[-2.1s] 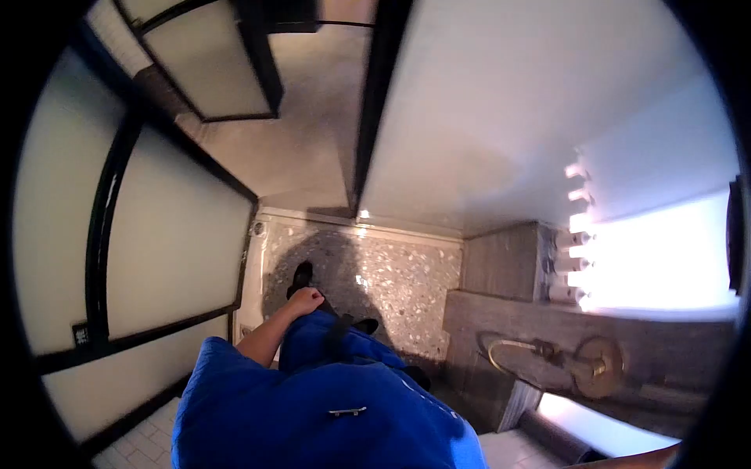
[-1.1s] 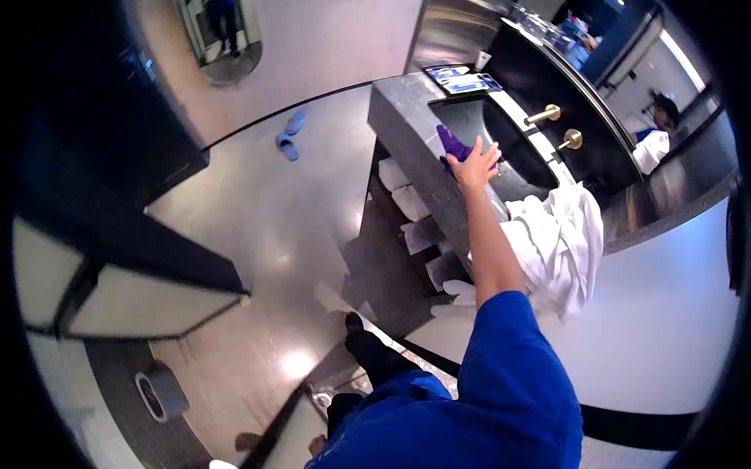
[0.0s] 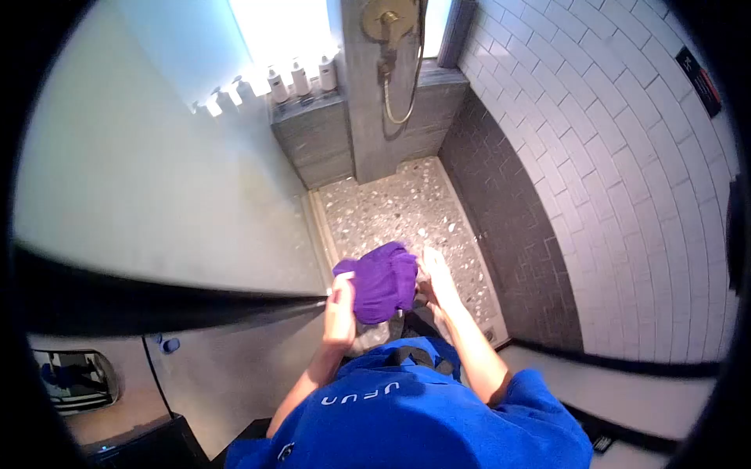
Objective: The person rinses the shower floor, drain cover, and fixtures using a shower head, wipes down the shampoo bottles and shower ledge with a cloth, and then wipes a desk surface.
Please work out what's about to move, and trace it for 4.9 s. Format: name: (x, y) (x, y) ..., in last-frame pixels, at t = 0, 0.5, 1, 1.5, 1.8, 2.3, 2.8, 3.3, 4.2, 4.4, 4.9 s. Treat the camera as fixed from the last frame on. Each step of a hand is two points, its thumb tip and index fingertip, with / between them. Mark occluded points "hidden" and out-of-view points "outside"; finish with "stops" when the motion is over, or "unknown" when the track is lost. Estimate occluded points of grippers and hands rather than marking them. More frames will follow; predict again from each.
purple cloth: (379, 283) (478, 130) (459, 68) (429, 61) (423, 63) (435, 53) (453, 59) (446, 60) (465, 70) (458, 61) (451, 83)
rolled gray bath mat: (455, 33) (455, 33) (455, 33) (455, 33) (455, 33) (409, 15) (405, 30) (406, 26) (467, 24) stops
left hand: (356, 287)/(366, 279) (418, 185)/(416, 186) (423, 142)/(422, 149) (449, 106)/(448, 108) (457, 43)/(442, 33) (433, 26)/(424, 26) (425, 47)/(416, 41) (429, 47)/(421, 43) (465, 37)/(452, 29) (464, 42)/(446, 30) (461, 101)/(451, 97)
right hand: (421, 258)/(406, 256) (477, 134)/(470, 136) (451, 72)/(455, 70) (427, 82)/(423, 79) (427, 84)/(422, 85) (420, 74)/(415, 72) (441, 65)/(444, 61) (440, 64)/(438, 64) (452, 90)/(450, 89) (446, 76)/(444, 72) unknown

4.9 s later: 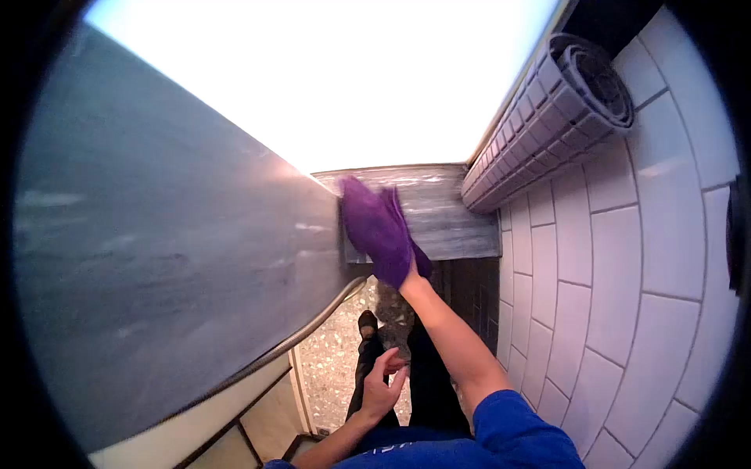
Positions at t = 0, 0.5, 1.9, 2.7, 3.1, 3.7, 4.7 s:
purple cloth: (390, 352) (355, 382) (204, 277) (244, 299) (227, 314) (201, 262) (227, 310)
white pump bottle: hidden hidden (196, 295) (196, 235) (227, 202) stops
white pump bottle: hidden hidden (200, 205) (200, 205) (200, 205) (176, 285) (206, 199)
left hand: (405, 369)/(395, 350) (334, 401)/(329, 391) (187, 296)/(177, 271) (184, 243)/(172, 215) (210, 232)/(195, 210) (172, 278)/(159, 261) (189, 216)/(184, 193)

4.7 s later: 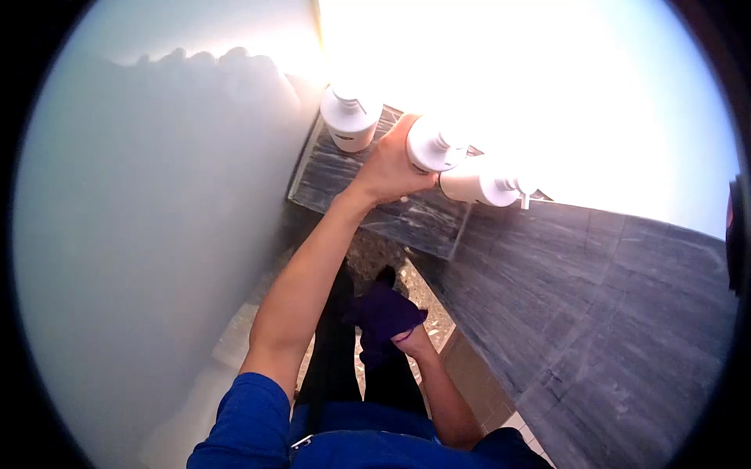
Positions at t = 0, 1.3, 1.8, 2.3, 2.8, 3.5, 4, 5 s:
purple cloth: (385, 317) (363, 218) (418, 276) (345, 226) (331, 350) outside outside outside
white pump bottle: (351, 117) (309, 278) (353, 115) stops
left hand: (439, 178)/(434, 123) (344, 283)/(307, 224) (369, 151)/(353, 101) (293, 255)/(269, 224) (318, 390)/(277, 355) outside outside outside
right hand: (379, 322)/(380, 299) (385, 227)/(363, 210) (392, 291)/(400, 271) (318, 266)/(313, 243) (344, 377)/(331, 361) outside outside outside

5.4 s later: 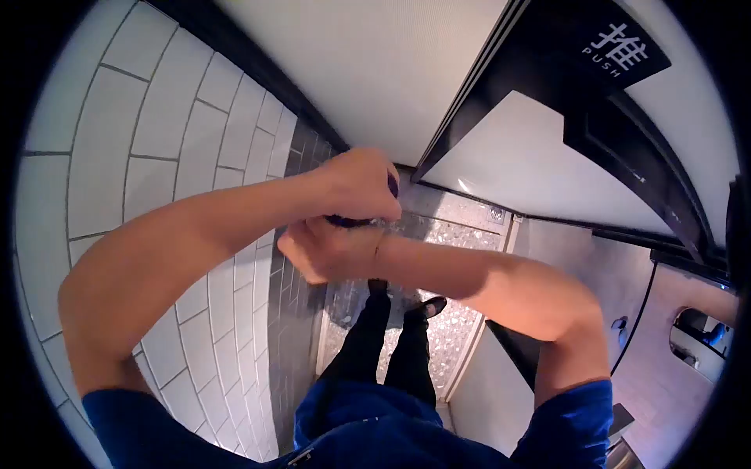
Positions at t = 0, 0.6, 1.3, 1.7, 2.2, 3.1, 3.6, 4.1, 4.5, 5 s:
purple cloth: (358, 217) (396, 204) (454, 331) (418, 203) (377, 218) (625, 355) (678, 341) (680, 381) (670, 399) (629, 455)
left hand: (389, 211)/(381, 197) (377, 184)/(382, 181) (493, 294)/(464, 306) (416, 210)/(403, 197) (387, 154)/(388, 171) (641, 346)/(637, 334) (684, 329)/(677, 323) (692, 370)/(683, 376) (676, 393)/(675, 391) (635, 449)/(633, 447)
right hand: (323, 242)/(319, 228) (427, 202)/(424, 190) (335, 406)/(353, 386) (334, 233)/(336, 230) (382, 251)/(386, 232) (627, 359)/(618, 342) (691, 348)/(688, 339) (672, 394)/(670, 384) (666, 407)/(664, 405) (622, 459)/(620, 456)

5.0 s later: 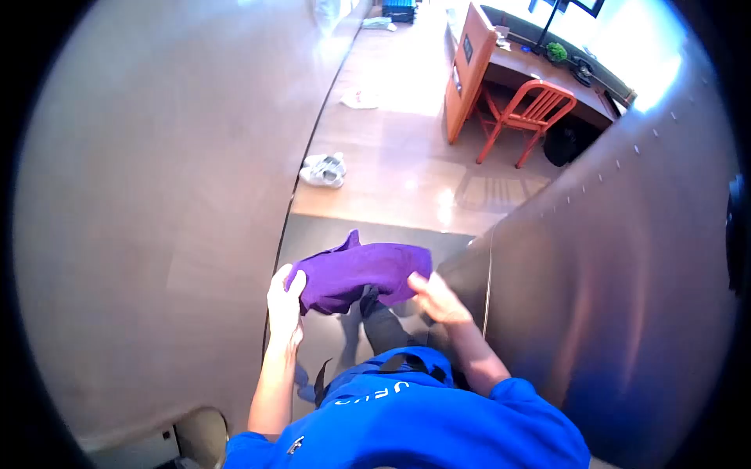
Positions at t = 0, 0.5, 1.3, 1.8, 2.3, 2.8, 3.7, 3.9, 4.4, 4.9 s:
purple cloth: (356, 274) (400, 90) (557, 80) (498, 58) (533, 65) stops
clear plastic bottle with red label and yellow cap: hidden hidden (490, 28) (490, 28) (491, 26) (486, 24) (488, 47) stops
left hand: (303, 278)/(296, 269) (386, 94)/(382, 89) (515, 63)/(513, 64) (503, 56)/(502, 59) (506, 28)/(496, 24) (503, 25)/(493, 20) (497, 45)/(486, 42) (497, 46)/(485, 43) (500, 49)/(490, 44) (507, 55)/(498, 50)
right hand: (411, 280)/(399, 271) (426, 74)/(428, 80) (559, 68)/(557, 73) (496, 56)/(492, 50) (527, 63)/(523, 54) (533, 62)/(529, 54) (501, 35)/(498, 33) (500, 24)/(499, 24) (507, 44)/(506, 38) (517, 44)/(517, 41)

